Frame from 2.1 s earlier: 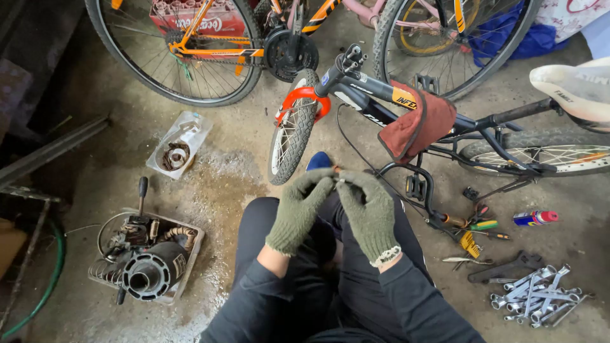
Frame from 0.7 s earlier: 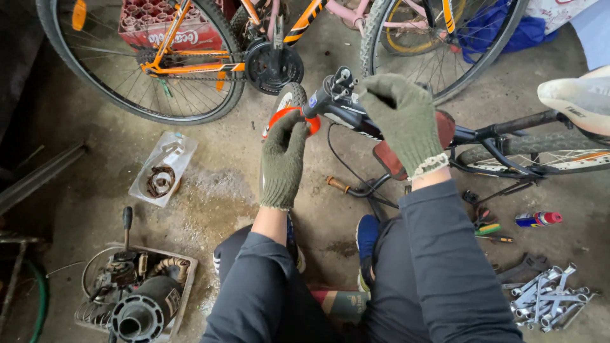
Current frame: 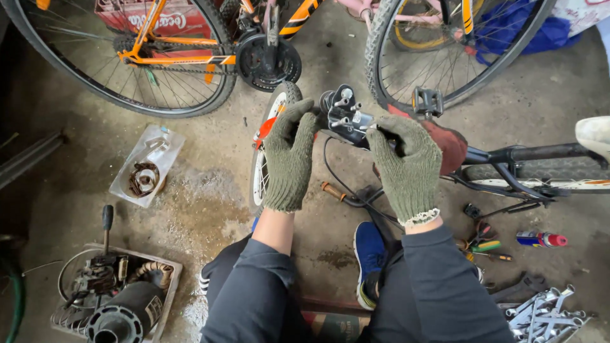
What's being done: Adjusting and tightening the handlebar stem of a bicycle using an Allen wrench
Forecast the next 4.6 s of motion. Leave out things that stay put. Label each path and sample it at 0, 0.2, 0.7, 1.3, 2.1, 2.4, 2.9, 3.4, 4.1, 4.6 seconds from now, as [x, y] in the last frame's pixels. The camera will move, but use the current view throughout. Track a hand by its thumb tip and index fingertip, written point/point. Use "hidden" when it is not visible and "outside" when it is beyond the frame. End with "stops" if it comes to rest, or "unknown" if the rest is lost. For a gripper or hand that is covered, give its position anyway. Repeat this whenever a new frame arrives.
left hand: [310, 117]/[307, 100] [311, 117]/[309, 100] [322, 117]/[318, 103] [325, 117]/[319, 104] stops
right hand: [370, 133]/[383, 118] [365, 137]/[375, 120] [367, 132]/[375, 120] [365, 131]/[370, 120] [363, 127]/[366, 111] [362, 132]/[371, 120] [363, 136]/[371, 119] [359, 134]/[371, 115] [356, 132]/[369, 119] [354, 130]/[365, 120]

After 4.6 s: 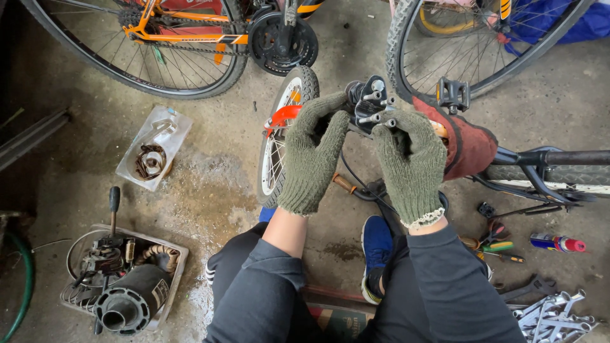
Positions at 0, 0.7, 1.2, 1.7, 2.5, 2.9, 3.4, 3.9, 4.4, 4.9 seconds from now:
silver stem bolt: [389, 124] [387, 124] [398, 120] [396, 138] [314, 143] [320, 143] [324, 143] [323, 144] [325, 145] hidden
silver stem bolt: [371, 118] [371, 118] [371, 118] [371, 118] [371, 118] [371, 118] [377, 114] [350, 138] [315, 144] hidden
left hand: [346, 115]/[340, 94] [347, 116]/[341, 96] [347, 116]/[342, 95] [293, 109]/[326, 100] [271, 118]/[310, 105] [285, 118]/[317, 105] [288, 118]/[322, 104] [284, 115]/[317, 106] [293, 120]/[322, 106] [296, 118]/[323, 110]
right hand: [374, 128]/[387, 117] [375, 129]/[386, 120] [388, 120]/[387, 112] [387, 127]/[393, 122] [322, 152]/[320, 139] [380, 122]/[402, 116] [371, 123]/[379, 109] [355, 133]/[352, 130] [327, 151]/[330, 138] [386, 104]/[400, 86]

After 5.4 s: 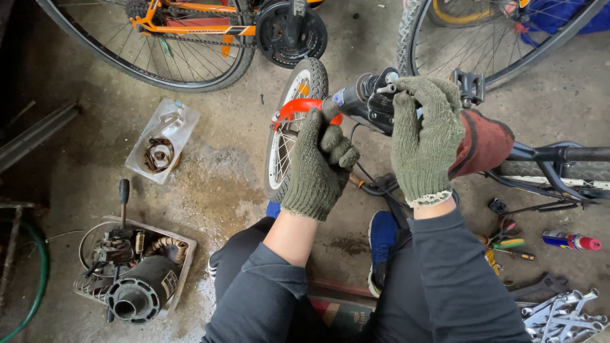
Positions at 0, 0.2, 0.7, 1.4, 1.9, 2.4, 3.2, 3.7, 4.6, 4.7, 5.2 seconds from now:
silver stem bolt: [407, 92] [407, 91] [405, 89] [406, 90] [406, 92] [406, 92] [405, 91] [408, 90] [418, 91] [428, 90] [336, 145]
right hand: [390, 84]/[400, 78] [392, 91]/[401, 76] [397, 102]/[406, 70] [397, 93]/[418, 86] [390, 93]/[409, 68] [394, 100]/[411, 83] [398, 100]/[406, 79] [397, 95]/[413, 85] [417, 87]/[415, 76] [427, 91]/[425, 80] [330, 148]/[339, 130]

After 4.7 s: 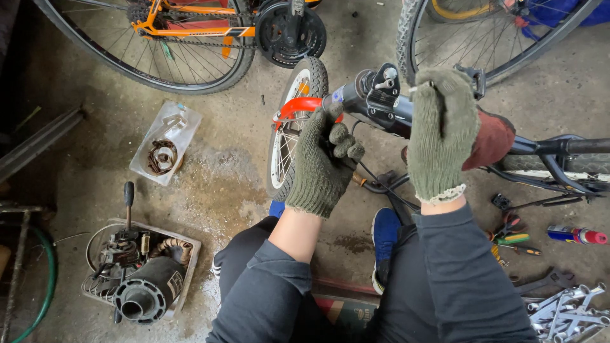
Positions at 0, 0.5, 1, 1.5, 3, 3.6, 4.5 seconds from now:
silver stem bolt: [421, 87] [334, 143] [334, 138] hidden hidden hidden [344, 156]
silver stem bolt: [384, 85] [384, 85] [384, 85] [386, 84] [392, 86] [426, 85] [341, 145]
left hand: [313, 108]/[335, 105] [304, 105]/[335, 103] [318, 114]/[335, 100] [322, 117]/[331, 97] [326, 113]/[342, 116] [308, 109]/[338, 105] [303, 110]/[355, 101]
right hand: [423, 88]/[421, 76] [328, 147]/[336, 128] [393, 90]/[416, 64] [375, 97]/[388, 82] [378, 88]/[387, 73] [414, 87]/[425, 75] [353, 179]/[349, 146]

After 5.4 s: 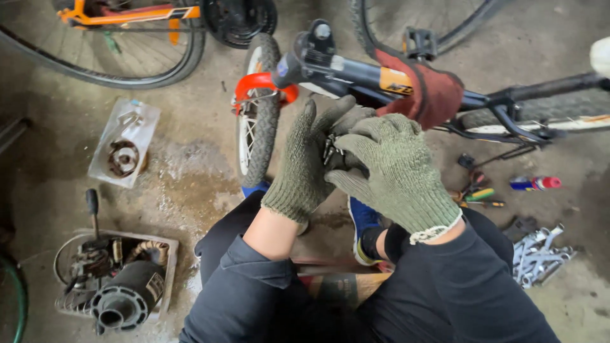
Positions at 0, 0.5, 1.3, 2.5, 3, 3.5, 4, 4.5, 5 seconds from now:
black stem clamp plate: [466, 161] [466, 161] hidden hidden hidden hidden [484, 162] [607, 160] [500, 159]
left hand: [309, 106]/[353, 101] [359, 112]/[402, 99] [505, 154]/[505, 131] unknown
right hand: [336, 175]/[338, 143] [393, 166]/[396, 139] [601, 176]/outside [421, 177]/[432, 160] [422, 172]/[432, 161] [428, 175]/[432, 169] [468, 172]/[458, 161] [533, 170]/[529, 137] [471, 156]/[466, 129]

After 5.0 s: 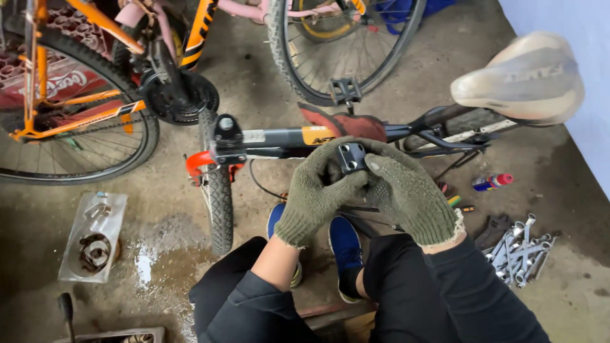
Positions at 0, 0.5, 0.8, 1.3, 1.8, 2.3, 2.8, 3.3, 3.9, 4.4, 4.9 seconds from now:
black stem clamp plate: [352, 157] [329, 154] [325, 149] [327, 152] [331, 150] [335, 149] [339, 147] [325, 140] [332, 144] [329, 142] [322, 142]
red rag with dark trim: [351, 128] [351, 153] [360, 122] [331, 145] [325, 150] [330, 153] [364, 136] [371, 150] [374, 143] [382, 164] [361, 138]
left hand: [371, 177]/[352, 142] [316, 156]/[334, 152] [316, 155]/[334, 147] [334, 159]/[339, 152] [332, 159]/[338, 157] [331, 158]/[336, 166] [332, 153]/[342, 154] [318, 143]/[323, 138] [323, 151]/[334, 151] [320, 151]/[332, 146] [314, 153]/[327, 141]
right hand: [368, 160]/[360, 141] [352, 134]/[360, 125] [371, 130]/[369, 125] [343, 145]/[344, 123] [344, 151]/[344, 126] [349, 149]/[350, 132] [383, 123]/[391, 113] [398, 136]/[395, 122] [394, 135]/[401, 125] [405, 112]/[404, 112] [372, 100]/[372, 77]

